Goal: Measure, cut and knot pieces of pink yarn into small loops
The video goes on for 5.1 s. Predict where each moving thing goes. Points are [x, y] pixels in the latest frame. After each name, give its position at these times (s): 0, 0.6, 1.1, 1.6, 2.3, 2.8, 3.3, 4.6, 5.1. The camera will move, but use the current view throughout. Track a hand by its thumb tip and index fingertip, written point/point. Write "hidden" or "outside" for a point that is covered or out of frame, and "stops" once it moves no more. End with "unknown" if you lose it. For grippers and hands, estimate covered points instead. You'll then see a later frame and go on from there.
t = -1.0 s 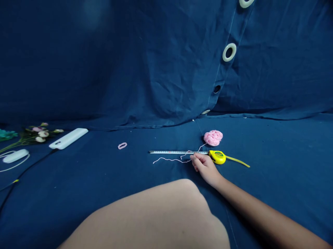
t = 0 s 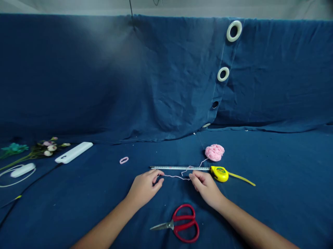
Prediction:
left hand: [162, 179]/[164, 177] [160, 179]/[161, 182] [161, 177]/[160, 180] [209, 217]/[209, 211] [194, 191]/[193, 203] unknown
right hand: [190, 174]/[197, 186] [187, 178]/[196, 188] [191, 171]/[196, 185] [195, 166]/[199, 178] [195, 166]/[199, 178] [194, 167]/[199, 179] [195, 168]/[199, 180] [193, 169]/[198, 182] [200, 165]/[203, 176]

